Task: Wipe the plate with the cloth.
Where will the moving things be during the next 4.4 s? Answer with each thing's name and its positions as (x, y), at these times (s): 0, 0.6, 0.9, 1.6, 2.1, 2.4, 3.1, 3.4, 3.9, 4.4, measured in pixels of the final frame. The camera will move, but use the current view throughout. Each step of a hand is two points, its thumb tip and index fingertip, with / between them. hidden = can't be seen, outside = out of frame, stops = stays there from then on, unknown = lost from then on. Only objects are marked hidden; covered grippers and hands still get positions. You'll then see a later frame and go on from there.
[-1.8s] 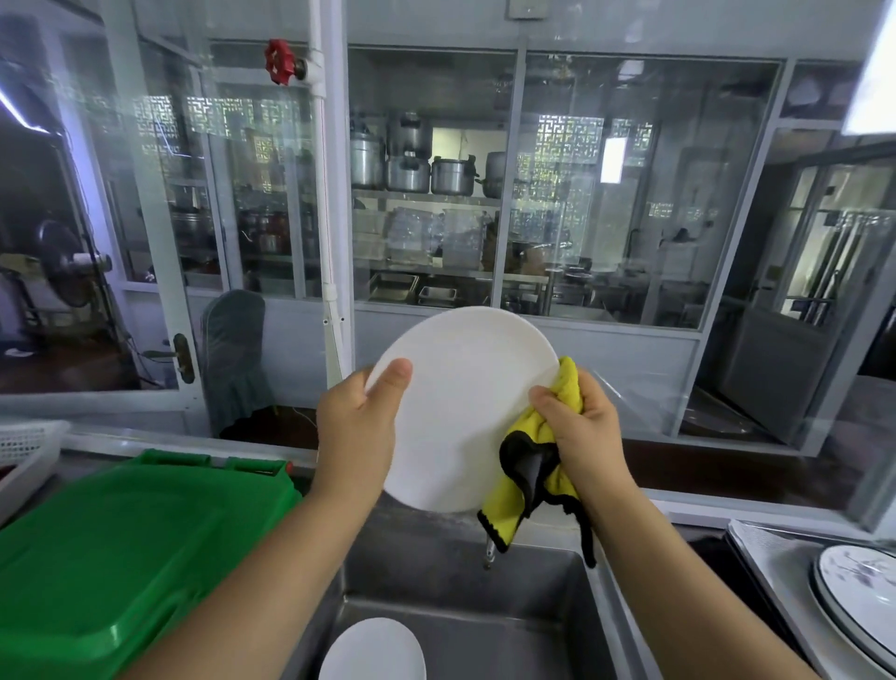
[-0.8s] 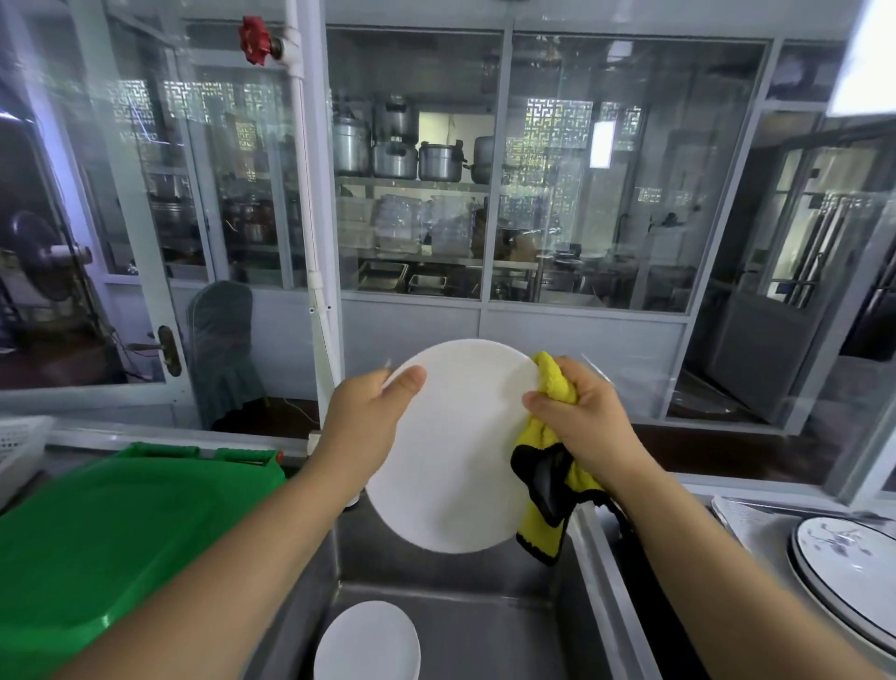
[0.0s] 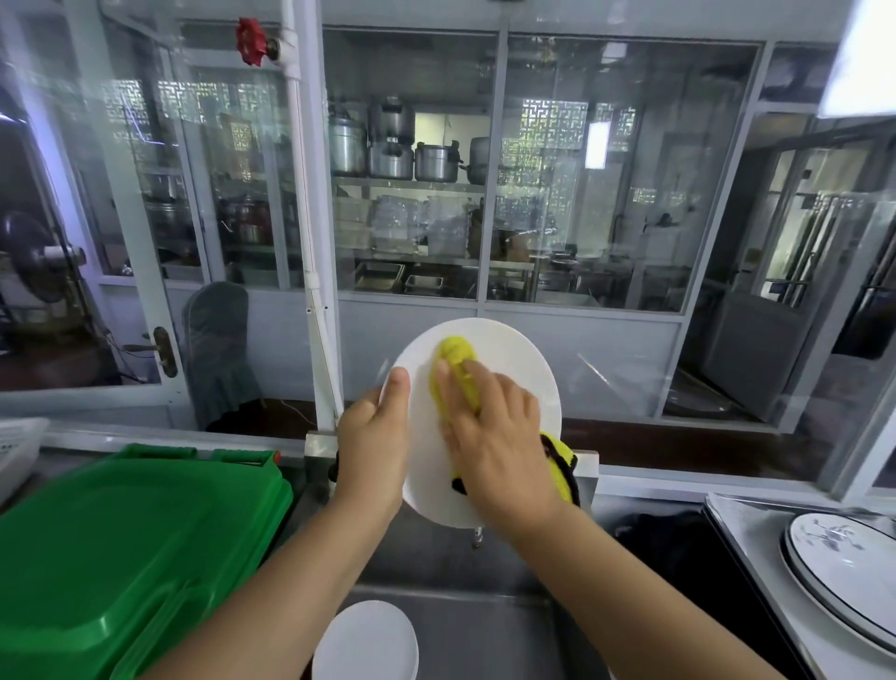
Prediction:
white round plate: (470, 421) (468, 429) (468, 425) (426, 406) (448, 407) (439, 396) (447, 408) (432, 400) (450, 414) (452, 428)
yellow cloth with black trim: (497, 421) (521, 375) (516, 363) (516, 448) (523, 509) (484, 430) (480, 372) (450, 435) (448, 395) (500, 362)
left hand: (395, 363)/(420, 386) (388, 365)/(408, 401) (378, 357)/(401, 388) (336, 366)/(364, 381) (363, 371)/(376, 389) (420, 356)/(450, 379) (401, 372)/(414, 384) (377, 361)/(394, 368) (403, 365)/(415, 373) (426, 400)/(422, 389)
right hand: (447, 422)/(448, 363) (498, 384)/(474, 345) (496, 366)/(466, 326) (508, 443)/(489, 414) (507, 410)/(505, 376) (478, 418)/(463, 374) (472, 385)/(460, 353) (455, 455)/(424, 428) (443, 425)/(419, 390) (489, 358)/(478, 325)

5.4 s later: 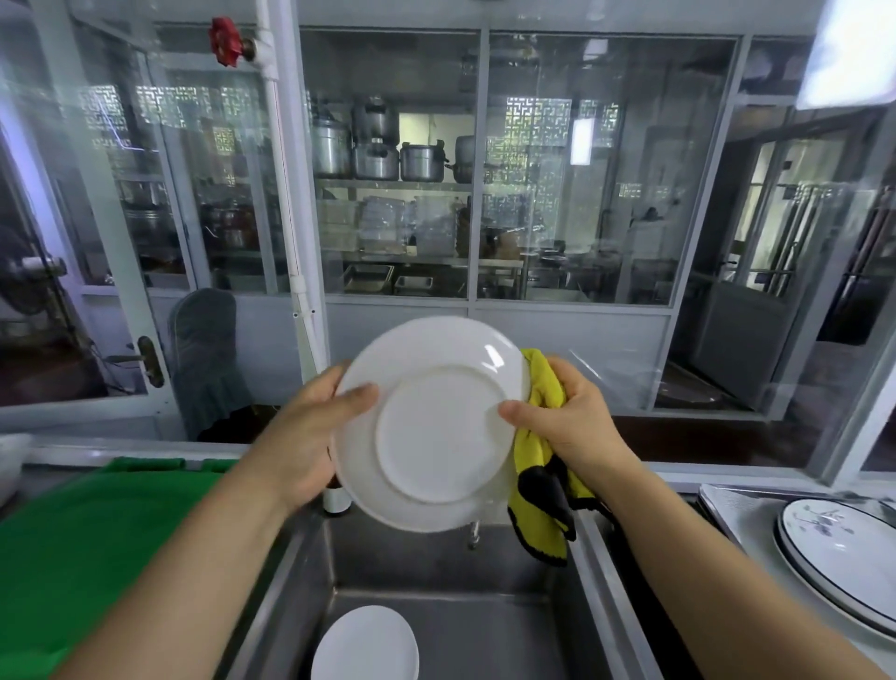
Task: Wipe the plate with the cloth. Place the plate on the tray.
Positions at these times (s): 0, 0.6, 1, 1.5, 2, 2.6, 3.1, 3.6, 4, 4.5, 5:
white round plate: (434, 423) (450, 444) (412, 381) (431, 406) (409, 415) (460, 469) (651, 550) outside outside outside outside
yellow cloth with black trim: (543, 460) (481, 360) (481, 453) (412, 452) (471, 471) (472, 533) (679, 542) outside outside outside outside
left hand: (394, 404)/(391, 376) (418, 383)/(425, 379) (338, 349)/(346, 339) (358, 377)/(369, 382) (311, 383)/(328, 380) (380, 423)/(390, 419) (623, 488)/(634, 488) outside outside outside outside
right hand: (496, 408)/(510, 364) (474, 370)/(454, 328) (479, 457)/(484, 391) (399, 484)/(369, 442) (464, 456)/(454, 414) (460, 559)/(441, 511) (663, 597)/(637, 533) outside outside outside outside

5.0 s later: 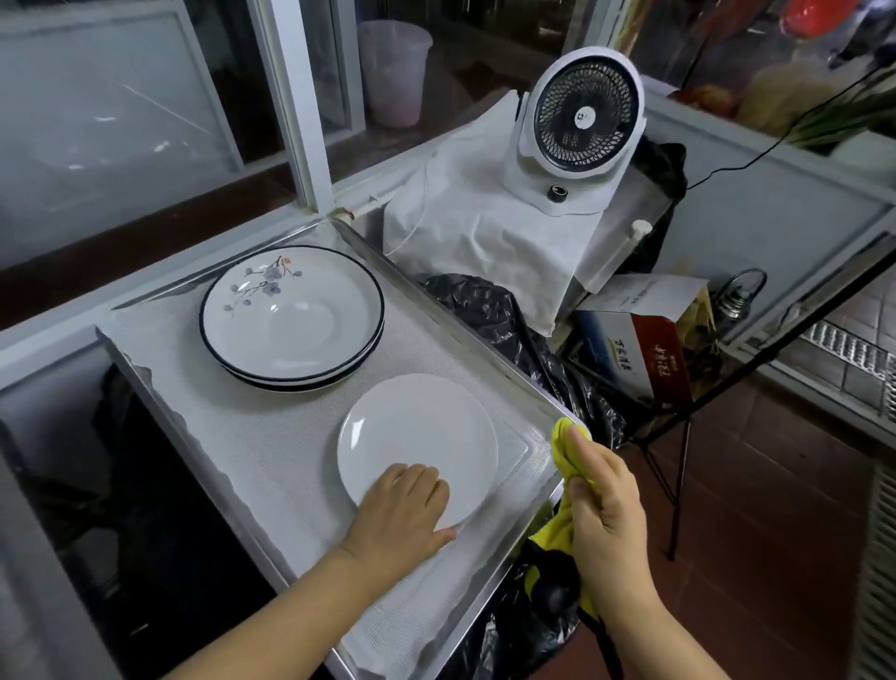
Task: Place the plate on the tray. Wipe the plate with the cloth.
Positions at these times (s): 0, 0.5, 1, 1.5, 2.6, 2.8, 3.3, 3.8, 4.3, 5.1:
yellow cloth with black trim: (564, 530) (413, 517) outside outside outside outside outside hidden hidden hidden
left hand: (451, 549)/(431, 506) (284, 554)/(277, 560) outside outside outside outside unknown
right hand: (571, 490)/(564, 431) (424, 464)/(392, 405) outside outside outside outside outside unknown

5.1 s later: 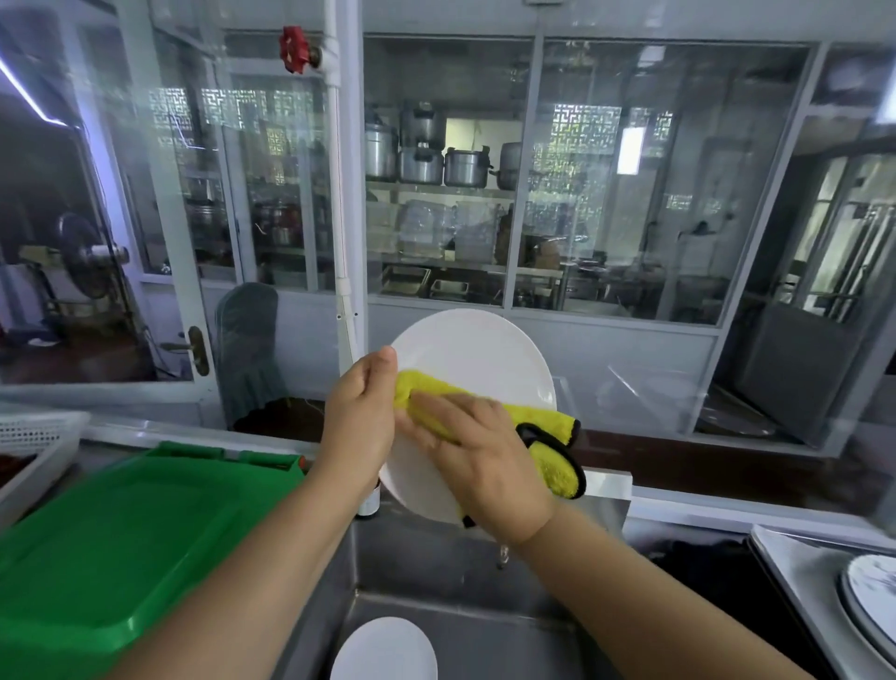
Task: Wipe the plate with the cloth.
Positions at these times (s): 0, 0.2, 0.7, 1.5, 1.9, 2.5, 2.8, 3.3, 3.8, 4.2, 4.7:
white round plate: (466, 416) (470, 423) (490, 443) (473, 463) (502, 435) (516, 425) (507, 442) (514, 425) (509, 414) (482, 401) (487, 420)
yellow cloth with black trim: (504, 428) (552, 392) (520, 410) (567, 446) (608, 415) (563, 467) (580, 409) (556, 469) (548, 450) (512, 474) (555, 404)
left hand: (383, 343)/(406, 373) (382, 361)/(405, 393) (420, 371)/(423, 418) (451, 374)/(448, 409) (448, 359)/(449, 403) (434, 347)/(460, 394) (436, 362)/(432, 418) (424, 348)/(465, 388) (414, 341)/(447, 375) (394, 333)/(424, 365) (415, 345)/(429, 392)
right hand: (427, 430)/(402, 400) (501, 372)/(481, 334) (461, 391)/(441, 339) (545, 396)/(542, 337) (557, 407)/(556, 345) (482, 463)/(462, 408) (564, 412)/(541, 360) (481, 446)/(456, 406) (476, 436)/(454, 380) (522, 480)/(484, 458) (559, 425)/(540, 376)

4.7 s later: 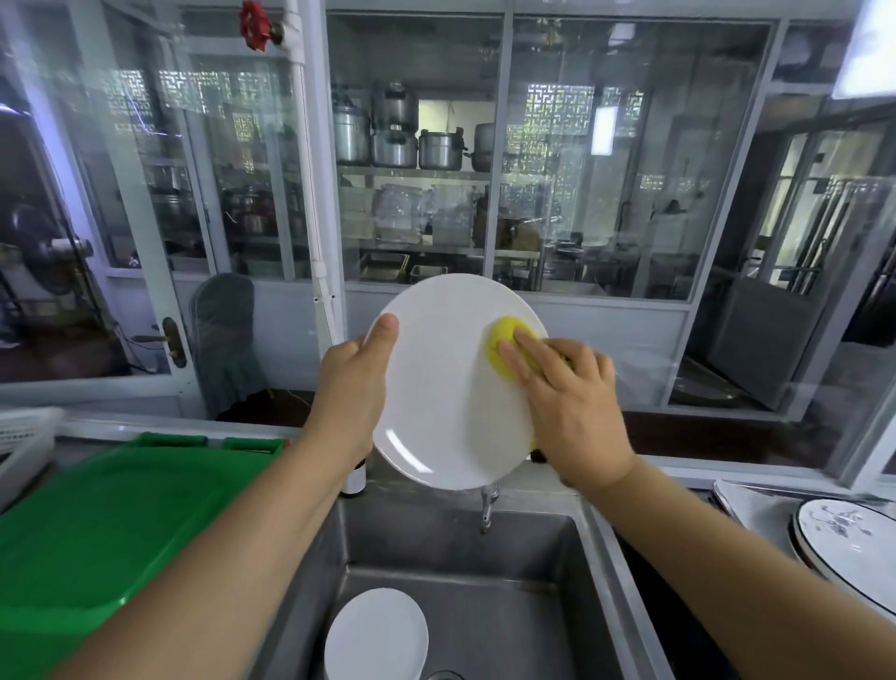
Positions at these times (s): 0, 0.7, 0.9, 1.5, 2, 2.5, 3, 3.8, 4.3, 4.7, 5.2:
white round plate: (458, 381) (438, 377) (451, 381) (449, 390) (473, 376) (474, 391) (477, 411) (466, 429) (460, 369) (462, 420) (474, 355)
yellow cloth with black trim: (521, 365) (548, 438) (548, 452) (488, 415) (493, 447) (497, 417) (507, 375) (509, 401) (529, 425) (538, 411) (536, 415)
left hand: (386, 312)/(402, 357) (347, 333)/(371, 357) (357, 340)/(382, 362) (433, 335)/(454, 356) (415, 344)/(429, 348) (426, 342)/(435, 348) (431, 356)/(444, 357) (461, 370)/(466, 384) (426, 353)/(433, 337) (466, 377)/(460, 361) (458, 323)/(455, 312)
right hand: (526, 384)/(506, 338) (561, 407)/(544, 366) (547, 378)/(552, 347) (495, 420)/(478, 377) (488, 438)/(481, 408) (461, 407)/(446, 371) (502, 377)/(485, 351) (483, 335)/(462, 308) (517, 360)/(550, 325) (497, 364)/(503, 318) (545, 344)/(557, 308)

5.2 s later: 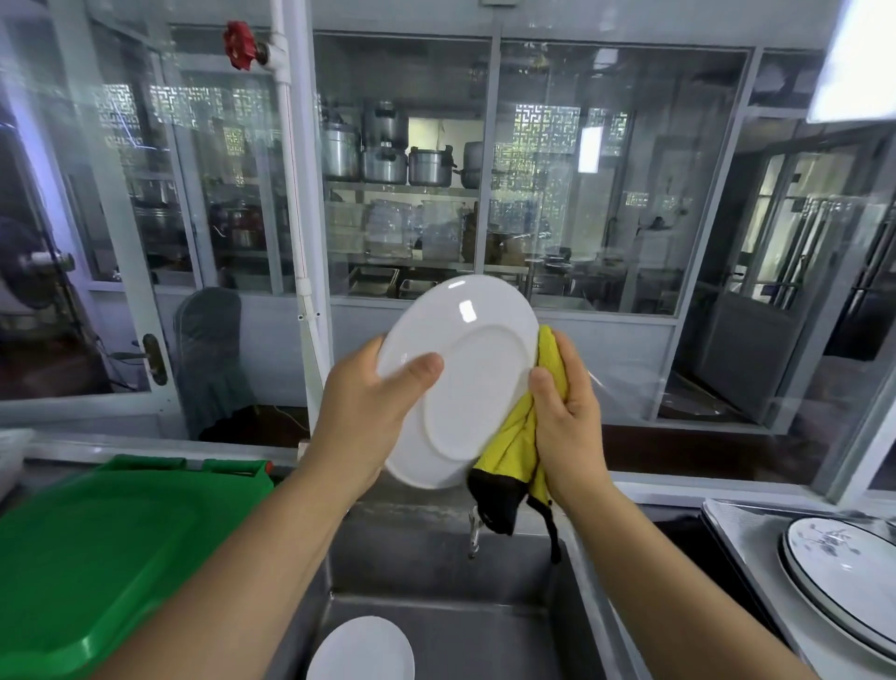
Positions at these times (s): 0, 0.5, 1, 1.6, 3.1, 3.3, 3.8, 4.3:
white round plate: (456, 381) (449, 454) (447, 408) (450, 408) (439, 375) (437, 378) (414, 460) (337, 479)
yellow cloth with black trim: (521, 442) (537, 448) (536, 442) (533, 437) (478, 438) (489, 450) (487, 418) (437, 455)
left hand: (438, 350)/(435, 339) (445, 401)/(449, 391) (412, 359)/(421, 345) (404, 361)/(409, 353) (368, 377)/(395, 375) (364, 378)/(391, 374) (371, 420)/(383, 414) (311, 434)/(329, 418)
right hand: (529, 368)/(541, 332) (492, 394)/(499, 342) (539, 384)/(542, 334) (509, 410)/(501, 370) (466, 440)/(452, 415) (488, 443)/(467, 418) (474, 371)/(453, 341) (428, 381)/(408, 357)

